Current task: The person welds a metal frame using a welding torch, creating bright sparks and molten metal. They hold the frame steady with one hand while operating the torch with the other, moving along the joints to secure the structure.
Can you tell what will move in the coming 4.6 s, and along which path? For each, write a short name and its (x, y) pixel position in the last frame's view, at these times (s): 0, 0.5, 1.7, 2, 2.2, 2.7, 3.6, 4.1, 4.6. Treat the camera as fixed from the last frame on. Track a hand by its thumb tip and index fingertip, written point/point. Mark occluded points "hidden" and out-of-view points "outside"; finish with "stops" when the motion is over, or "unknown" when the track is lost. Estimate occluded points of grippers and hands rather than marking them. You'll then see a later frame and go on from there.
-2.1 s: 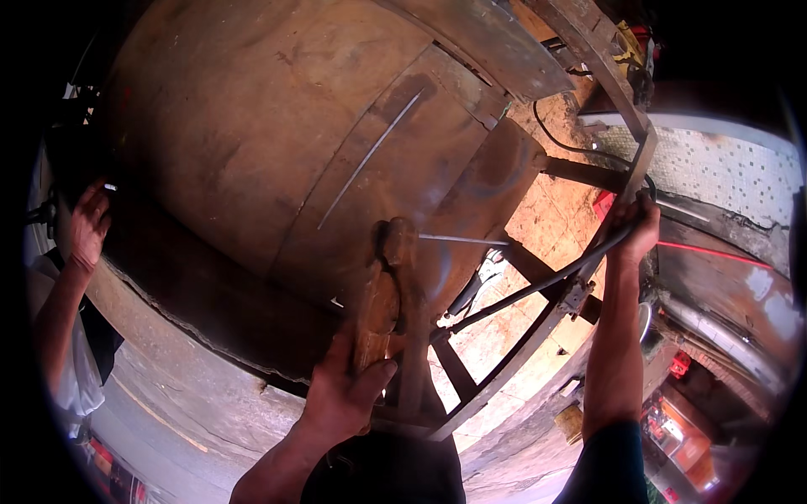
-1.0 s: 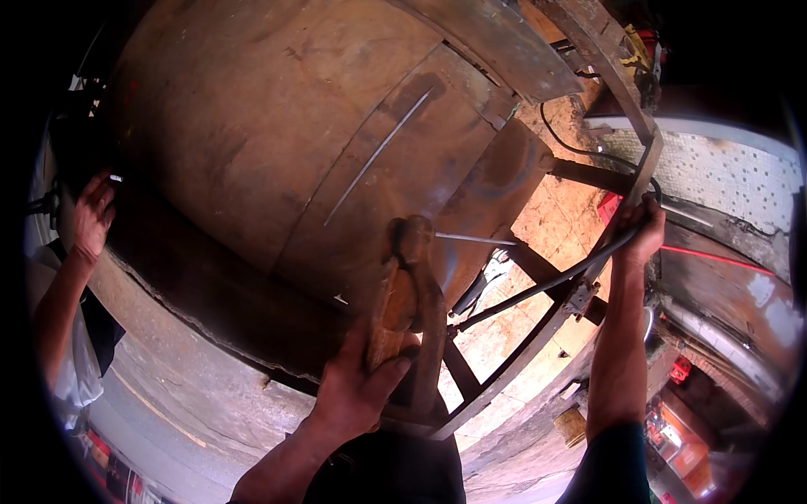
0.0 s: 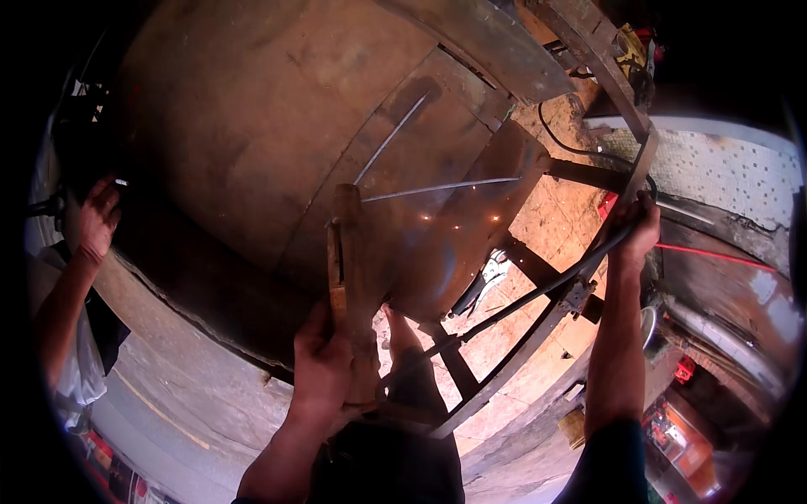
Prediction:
welding electrode holder with rod: (349, 283) (375, 308) (368, 318) (399, 301) (384, 300) (399, 306) (392, 302) (404, 309) (406, 311)
left hand: (356, 320)/(353, 305) (378, 356)/(365, 318) (378, 346)/(369, 321) (391, 366)/(369, 316) (384, 364)/(364, 317) (399, 366)/(381, 316) (391, 364)/(369, 314) (401, 367)/(382, 319) (401, 366)/(381, 321)

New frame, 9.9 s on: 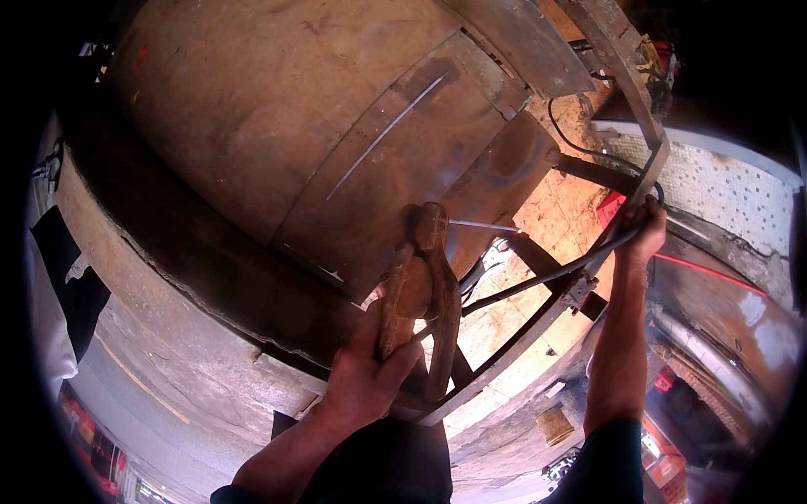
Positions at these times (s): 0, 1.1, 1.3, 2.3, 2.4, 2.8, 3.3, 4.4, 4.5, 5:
left hand: (412, 348)/(385, 297) (395, 352)/(380, 305) (401, 354)/(384, 307) stops

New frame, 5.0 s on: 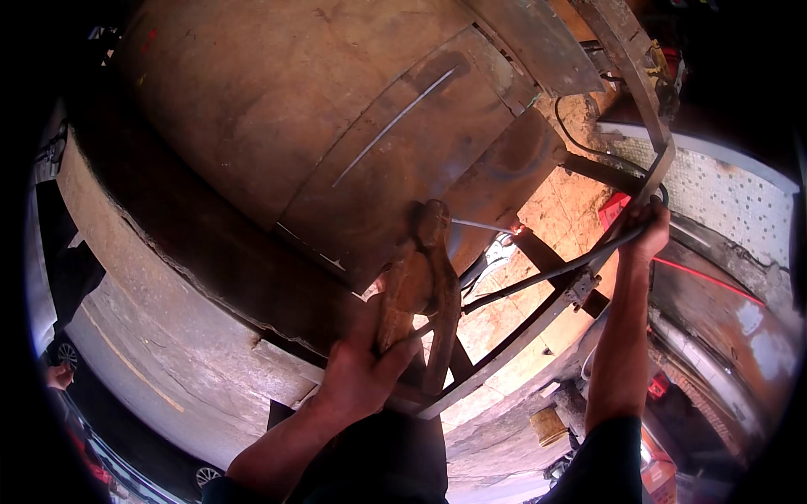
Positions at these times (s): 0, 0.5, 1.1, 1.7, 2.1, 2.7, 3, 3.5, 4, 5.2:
welding electrode holder with rod: (419, 287) (413, 286) (421, 292) (354, 342) outside outside (533, 446) (566, 391) (512, 366) (536, 391)
black welding cable: (585, 260) (583, 260) (583, 260) (570, 237) (572, 263) (566, 284) (562, 277) (554, 272) (540, 228) (540, 228)
left hand: (407, 346)/(392, 300) (406, 346)/(389, 297) (415, 345)/(402, 301) (382, 398)/(355, 350) outside (555, 488)/(530, 488) (549, 428)/(536, 427) (577, 373)/(562, 379) (509, 357)/(504, 348) (507, 351)/(501, 343)
right hand: (656, 203)/(649, 193) (657, 201)/(649, 200) (657, 200)/(648, 204) (649, 193)/(642, 201) (686, 219)/(681, 219) (616, 247)/(614, 250) (590, 244)/(586, 242) (559, 262)/(558, 259) (504, 277)/(500, 270) (515, 205)/(512, 195)

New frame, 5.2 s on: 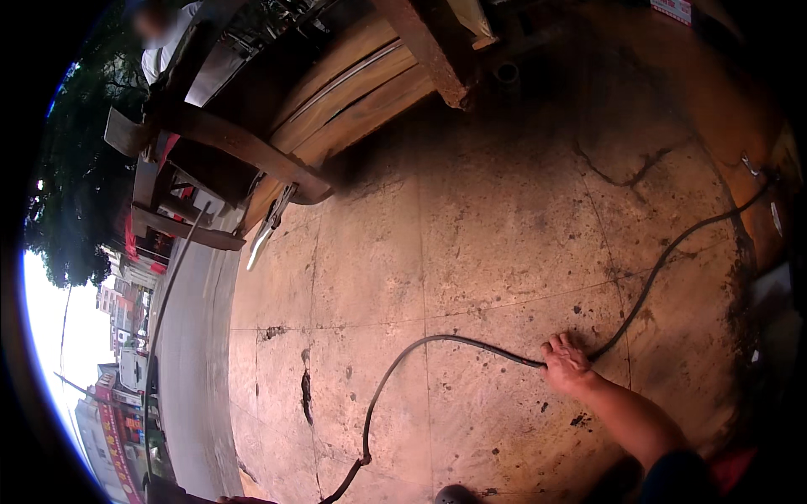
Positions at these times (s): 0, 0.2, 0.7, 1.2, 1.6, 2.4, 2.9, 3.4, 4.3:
welding electrode holder with rod: (189, 496) (203, 498) (237, 499) outside (150, 496) (99, 372) (108, 332) (109, 307) hidden
black welding cable: (504, 354) (504, 354) (504, 354) (504, 354) (504, 354) (504, 354) (504, 354) (504, 354) (263, 385)
silver locking pliers: (271, 224) (271, 224) (271, 224) (271, 224) (271, 224) (276, 225) (275, 246) (302, 281) outside
left hand: (256, 456)/(272, 449) (259, 455)/(274, 449) (263, 462)/(276, 455) (249, 494)/(260, 488) (162, 486)/(174, 484) (127, 384)/(137, 386) (136, 347)/(144, 350) (125, 319)/(133, 321) unknown
right hand: (542, 369)/(548, 352) (545, 369)/(543, 358) (551, 372)/(547, 364) (572, 387)/(569, 373) (278, 334)/(320, 319) (291, 254)/(305, 252) (296, 270)/(310, 277) (337, 325)/(350, 317) (233, 399)/(235, 368)

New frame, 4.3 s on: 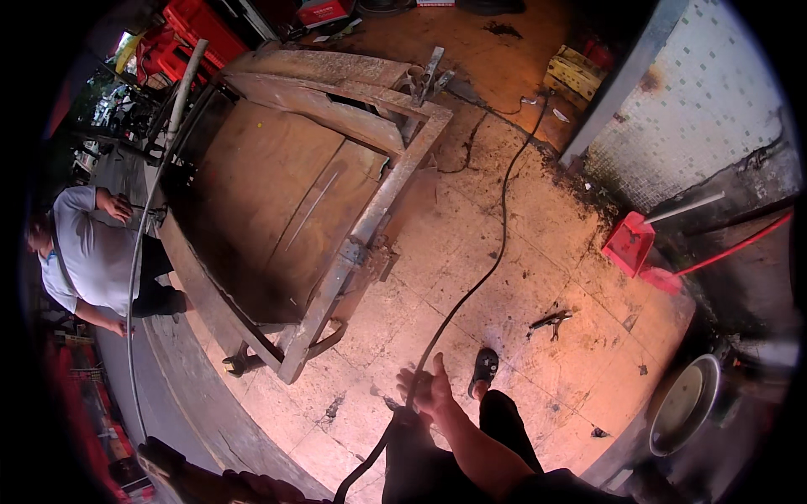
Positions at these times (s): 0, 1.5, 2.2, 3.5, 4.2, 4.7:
welding electrode holder with rod: (208, 484) (240, 285) (254, 277) (263, 286) (260, 285) (249, 278)
black welding cable: (416, 375) (325, 204) (297, 208) stops
left hand: (233, 500)/(235, 487) (234, 293)/(242, 295) (247, 285)/(254, 287) (253, 297)/(263, 296) (254, 291)/(262, 290) (243, 285)/(250, 285)
right hand: (441, 355)/(411, 368) (395, 151)/(395, 151) (380, 139)/(376, 156) (384, 145)/(383, 161) stops

